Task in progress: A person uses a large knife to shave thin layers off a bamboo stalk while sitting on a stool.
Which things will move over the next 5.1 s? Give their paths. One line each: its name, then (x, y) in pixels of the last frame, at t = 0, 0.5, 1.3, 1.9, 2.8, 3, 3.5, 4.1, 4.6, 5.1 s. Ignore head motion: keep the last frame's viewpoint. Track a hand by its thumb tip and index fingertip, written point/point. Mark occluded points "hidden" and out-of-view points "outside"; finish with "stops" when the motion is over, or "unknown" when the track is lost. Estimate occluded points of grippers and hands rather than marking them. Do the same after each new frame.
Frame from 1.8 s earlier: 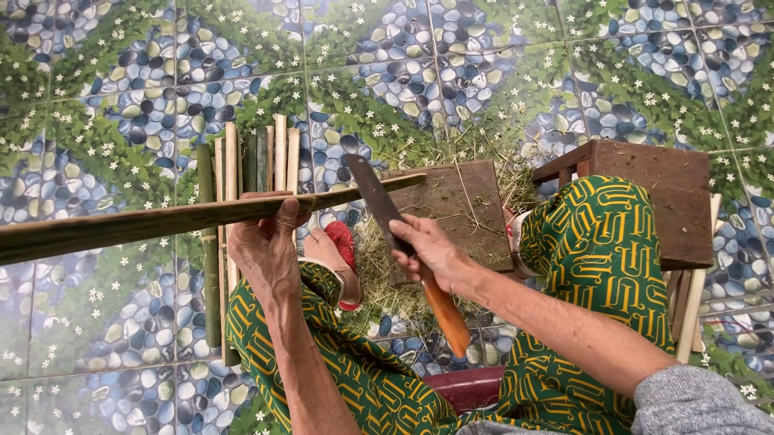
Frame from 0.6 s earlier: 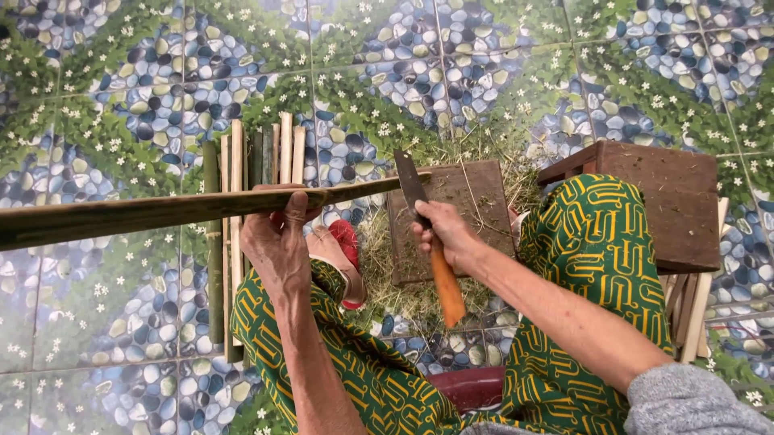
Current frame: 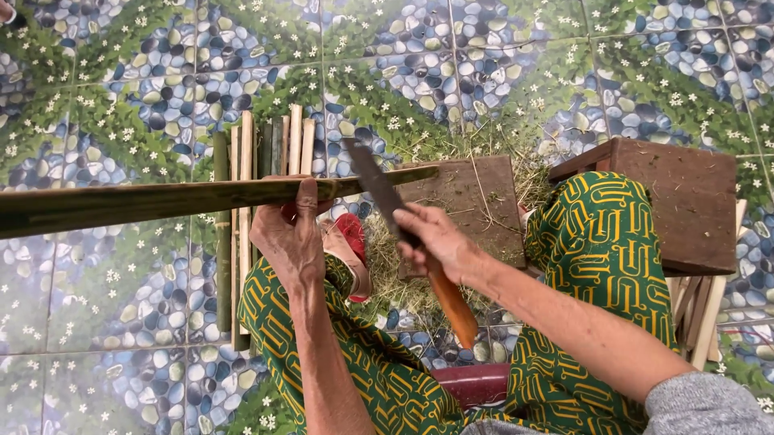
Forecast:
large knife with orange wooden handle: (403, 226) (437, 210) (423, 219) (445, 212) (421, 219) (434, 213) (408, 236) (406, 237) (417, 225) (431, 216)
split bamboo strip with green skin: (272, 192) (278, 192) (279, 192) (281, 195) (265, 191) (272, 194) (264, 210) (270, 205) (265, 204) (275, 199)
left hand: (306, 181)/(308, 185) (296, 180)/(300, 179) (296, 179)/(301, 181) (301, 184)/(303, 186) (311, 180)/(315, 178) (317, 182)/(322, 183) (307, 199)/(298, 190) (314, 192)/(295, 189) (316, 192)/(302, 188) (297, 183)/(296, 183)
right hand: (395, 215)/(390, 223) (434, 194)/(429, 200) (414, 204)/(415, 211) (437, 197)/(440, 204) (409, 205)/(410, 211) (424, 198)/(427, 204) (398, 222)/(402, 229) (393, 220)/(393, 227) (410, 210)/(410, 221) (424, 203)/(424, 206)

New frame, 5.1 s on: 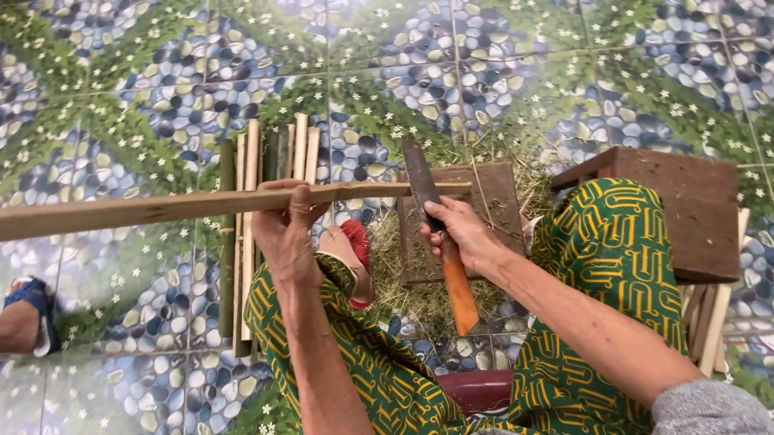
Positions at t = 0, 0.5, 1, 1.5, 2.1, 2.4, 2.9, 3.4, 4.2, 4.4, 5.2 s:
large knife with orange wooden handle: (433, 219) (435, 234) (423, 234) (459, 221) (474, 229) (451, 235) (436, 241) (434, 243) (489, 213) (492, 209) (499, 199)
split bamboo strip with green skin: (281, 198) (300, 198) (309, 196) (320, 199) (307, 201) (302, 201) (297, 203) (286, 205) (267, 211) (256, 189) (225, 195)
left hand: (303, 182)/(301, 183) (317, 181)/(303, 192) (316, 180)/(301, 195) (336, 186)/(322, 196) (327, 185)/(311, 195) (313, 186)/(297, 196) (314, 187)/(298, 198) (314, 186)/(301, 196) (314, 190)/(312, 186) (304, 169)/(298, 172) (248, 125)/(251, 125)
right hand: (426, 206)/(425, 209) (431, 218)/(430, 224) (416, 219)/(414, 225) (456, 202)/(456, 206) (470, 215)/(479, 190) (442, 224)/(448, 191) (431, 229)/(433, 193) (430, 230)/(433, 191) (470, 185)/(468, 184) unknown

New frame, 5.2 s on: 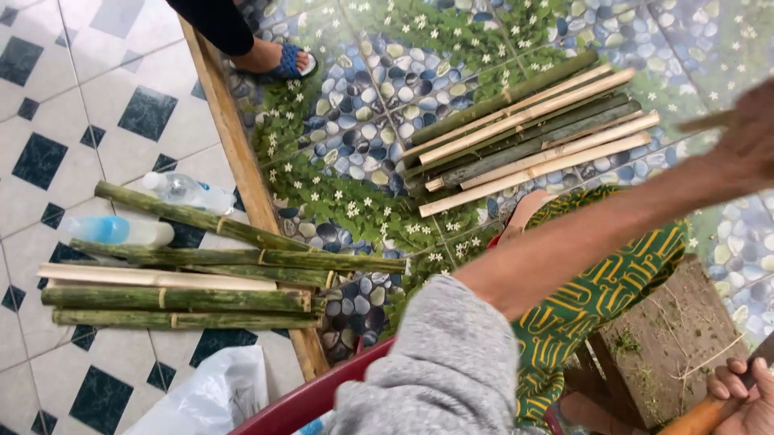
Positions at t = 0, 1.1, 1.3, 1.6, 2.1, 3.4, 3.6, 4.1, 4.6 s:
large knife with orange wooden handle: (740, 387) (702, 382) (695, 381) (695, 379) (713, 347) (716, 367) (714, 367) (717, 382) (697, 374)
split bamboo strip with green skin: (732, 117) (291, 280) (258, 309) (250, 311) (379, 298) hidden hidden hidden hidden
left hand: outside (306, 279)/(307, 276) (279, 308)/(281, 303) (261, 312)/(264, 304) (435, 220)/(439, 212) (718, 313)/(689, 312) (715, 305)/(687, 306) (714, 287)/(697, 298) (721, 325)/(706, 313)
right hand: (756, 361)/(751, 370) (709, 365)/(738, 350) (699, 364)/(729, 346) (695, 364)/(730, 349) (720, 328)/(713, 311) (722, 354)/(705, 357) (720, 357)/(702, 359) (732, 360)/(712, 361) (738, 354)/(685, 353)

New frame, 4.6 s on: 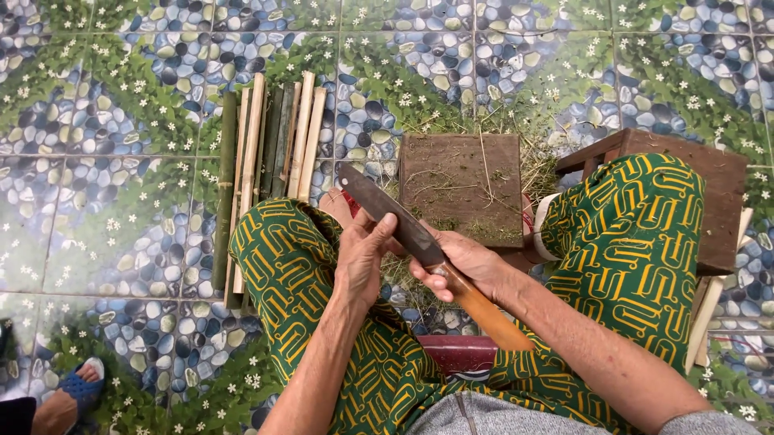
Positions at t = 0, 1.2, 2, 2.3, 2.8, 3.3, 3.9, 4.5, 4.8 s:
large knife with orange wooden handle: (428, 254) (398, 207) (388, 214) (404, 219) (422, 229) (430, 237) (434, 244) stops
left hand: (396, 214)/(392, 210) (408, 224)/(406, 207) (400, 222)/(395, 213) (418, 229)/(414, 219) (433, 242)/(429, 234) (434, 250)/(432, 246) (439, 257)/(437, 250) (440, 270)/(438, 262) (437, 265)/(436, 258)
right hand: (419, 220)/(405, 257) (415, 235)/(408, 233) (410, 236)/(410, 237) (423, 210)/(422, 208) (429, 207)/(433, 211) (438, 198)/(442, 201) (448, 188)/(450, 193) (458, 177)/(459, 182) (464, 172)/(465, 177)

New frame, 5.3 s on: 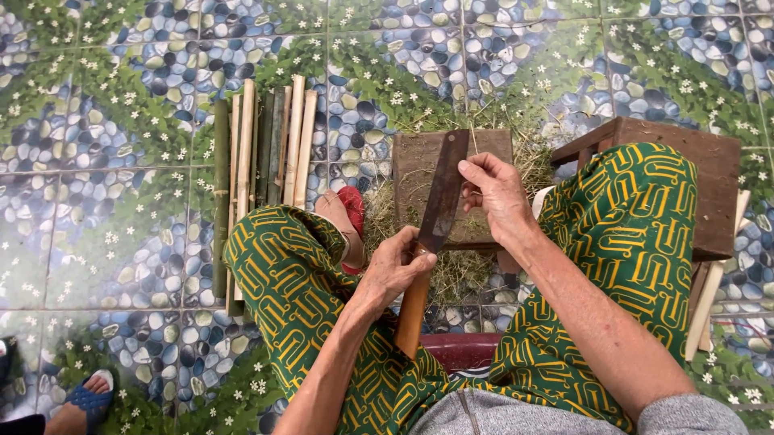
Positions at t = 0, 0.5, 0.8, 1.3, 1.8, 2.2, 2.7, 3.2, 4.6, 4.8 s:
large knife with orange wooden handle: (429, 242) (431, 232) (432, 233) (431, 233) (431, 235) (415, 224) (407, 220) (415, 225) (414, 198) (414, 202)
left hand: (431, 257)/(431, 245) (435, 257)/(431, 239) (434, 255)/(432, 235) (433, 254)/(432, 236) (431, 254)/(431, 237) (421, 241)/(419, 227) (416, 237)/(409, 224) (422, 242)/(414, 230) (279, 217)/(282, 199) (230, 240)/(231, 227)
right hand: (460, 165)/(462, 169) (469, 160)/(472, 162) (471, 158)/(473, 161) (470, 157)/(473, 159) (470, 157)/(473, 159) (450, 173)/(449, 173) (419, 207)/(425, 208) (428, 196)/(433, 195) (403, 230)/(417, 177) (402, 229)/(419, 175)

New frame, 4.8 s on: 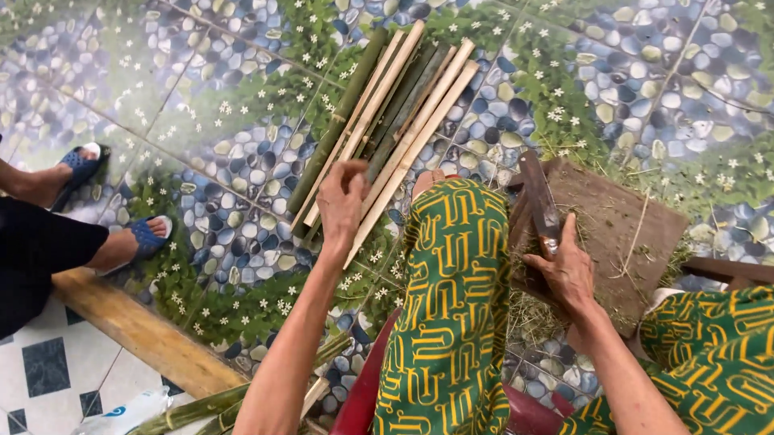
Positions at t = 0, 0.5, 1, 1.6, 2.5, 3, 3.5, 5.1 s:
large knife with orange wooden handle: (549, 239) (549, 231) (550, 230) (555, 232) (554, 233) (557, 233) (735, 233) (607, 260)
pale split bamboo strip: (409, 163) (409, 163) (422, 149) (355, 147) (433, 24) (468, 63) (525, 127) hidden
left hand: (362, 181)/(368, 169) (358, 252)/(353, 245) (365, 256)/(360, 255) (267, 211)/(268, 198) outside unknown
right hand: (521, 259)/(571, 215) (524, 251)/(575, 206) (525, 248)/(580, 205) (527, 252)/(586, 207) (524, 255)/(583, 209) (529, 256)/(581, 210) (713, 217)/(709, 223) (608, 237)/(602, 242)

